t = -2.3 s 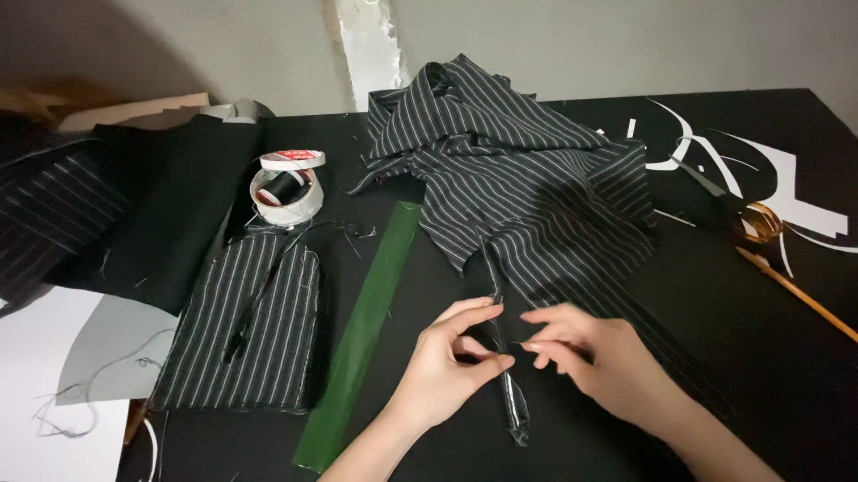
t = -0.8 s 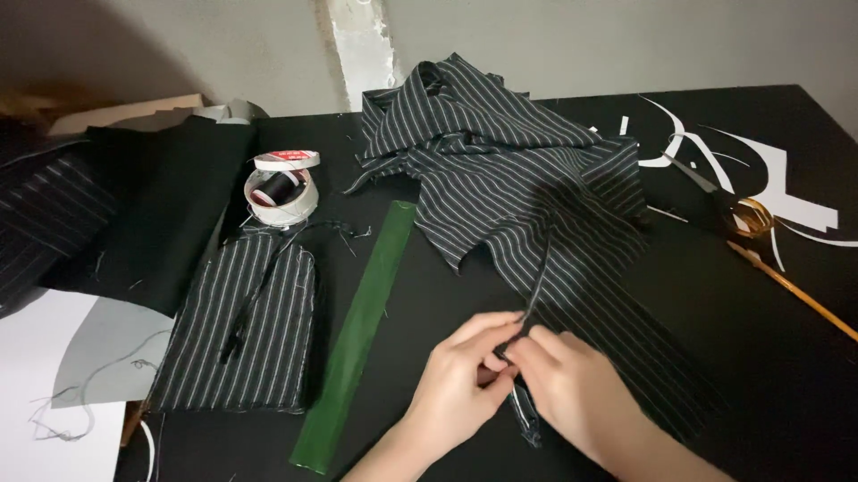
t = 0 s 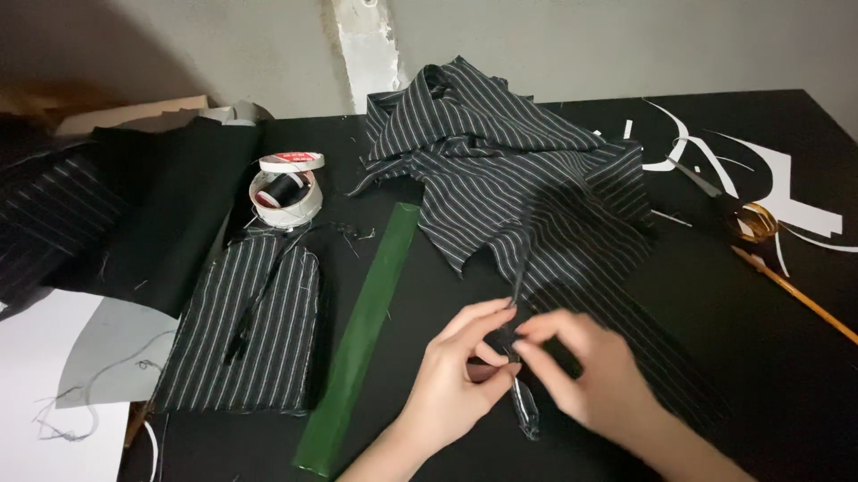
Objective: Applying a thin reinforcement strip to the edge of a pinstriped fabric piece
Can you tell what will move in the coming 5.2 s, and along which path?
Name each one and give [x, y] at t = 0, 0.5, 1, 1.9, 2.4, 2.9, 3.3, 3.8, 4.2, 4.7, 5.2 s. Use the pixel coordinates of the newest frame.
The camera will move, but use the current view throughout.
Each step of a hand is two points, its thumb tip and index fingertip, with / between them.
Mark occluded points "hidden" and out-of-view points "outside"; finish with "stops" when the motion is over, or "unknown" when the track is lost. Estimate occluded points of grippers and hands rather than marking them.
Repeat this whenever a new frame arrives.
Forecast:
narrow folded dark fabric strip: [512, 340] [532, 350] [523, 348] [507, 347] [498, 340] [499, 343] [499, 341] [492, 334] [489, 333] [463, 308] [489, 332]
sewing needle with black thread: [515, 339] [543, 319] [567, 302] [555, 319] [547, 331] hidden hidden hidden hidden hidden hidden
left hand: [511, 367]/[519, 316] [534, 402]/[539, 336] [528, 398]/[530, 329] [512, 354]/[515, 324] [503, 344]/[505, 321] [500, 343]/[500, 320] [506, 346]/[502, 315] [500, 341]/[493, 305] [493, 335]/[494, 309] [470, 317]/[460, 287] [498, 342]/[495, 304]
right hand: [527, 349]/[518, 334] [538, 363]/[545, 373] [582, 311]/[582, 316] [619, 284]/[610, 268] [567, 328]/[554, 348] [513, 373]/[504, 386] [509, 374]/[536, 389] [505, 381]/[534, 396] [519, 355]/[529, 374] [521, 353]/[491, 375] [550, 331]/[514, 303]

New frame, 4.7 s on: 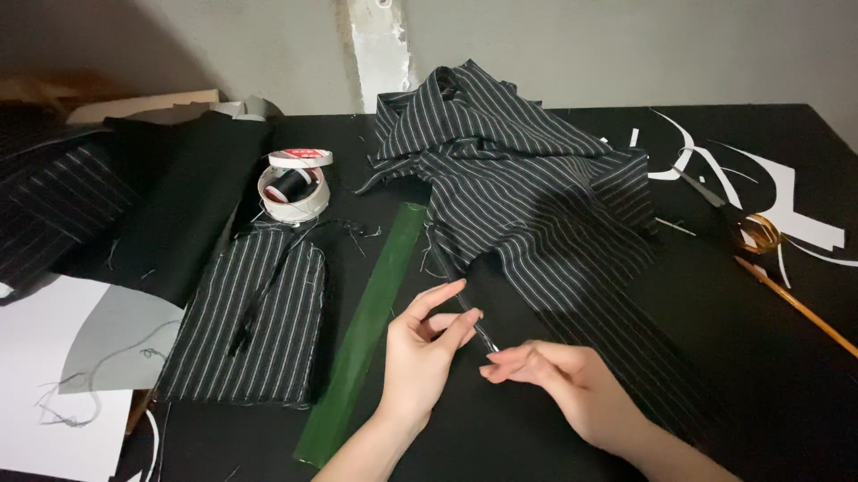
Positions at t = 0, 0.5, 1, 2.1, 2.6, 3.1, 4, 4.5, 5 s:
narrow folded dark fabric strip: [468, 307] [494, 331] [507, 340] [517, 344] [519, 349] [511, 343] [513, 343] [518, 345] [529, 356]
sewing needle with black thread: hidden hidden [527, 329] [518, 342] hidden hidden [510, 332] [511, 338] hidden
left hand: [476, 316]/[466, 286] [502, 341]/[501, 303] [513, 355]/[516, 307] [512, 365]/[533, 331] [513, 369]/[539, 331] [508, 360]/[525, 318] [524, 367]/[527, 318] [529, 373]/[533, 322] [534, 397]/[539, 329]
right hand: [525, 352]/[494, 374] [555, 332]/[519, 303] [544, 339]/[531, 334] [531, 352]/[546, 372] [532, 349]/[536, 365] [518, 334]/[530, 352] [521, 343]/[516, 342] [519, 348]/[526, 348] [534, 359]/[522, 350]

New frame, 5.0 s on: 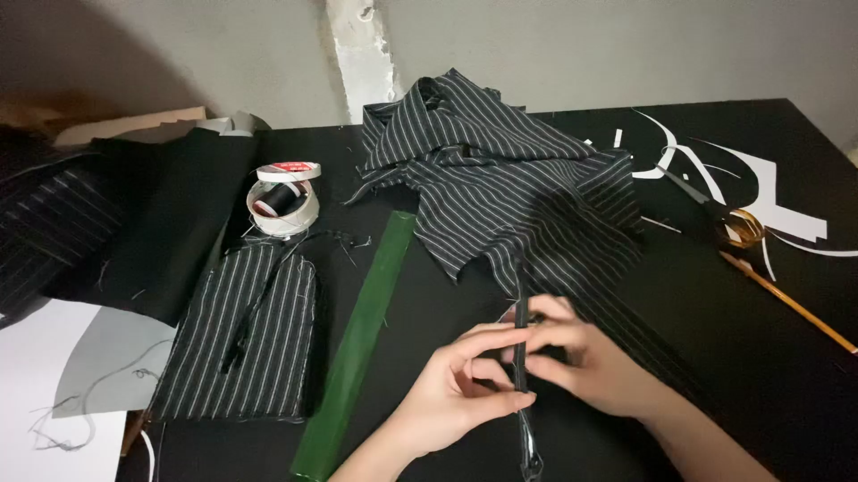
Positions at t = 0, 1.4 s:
right hand: [526, 364]/[513, 356] [560, 318]/[558, 319]

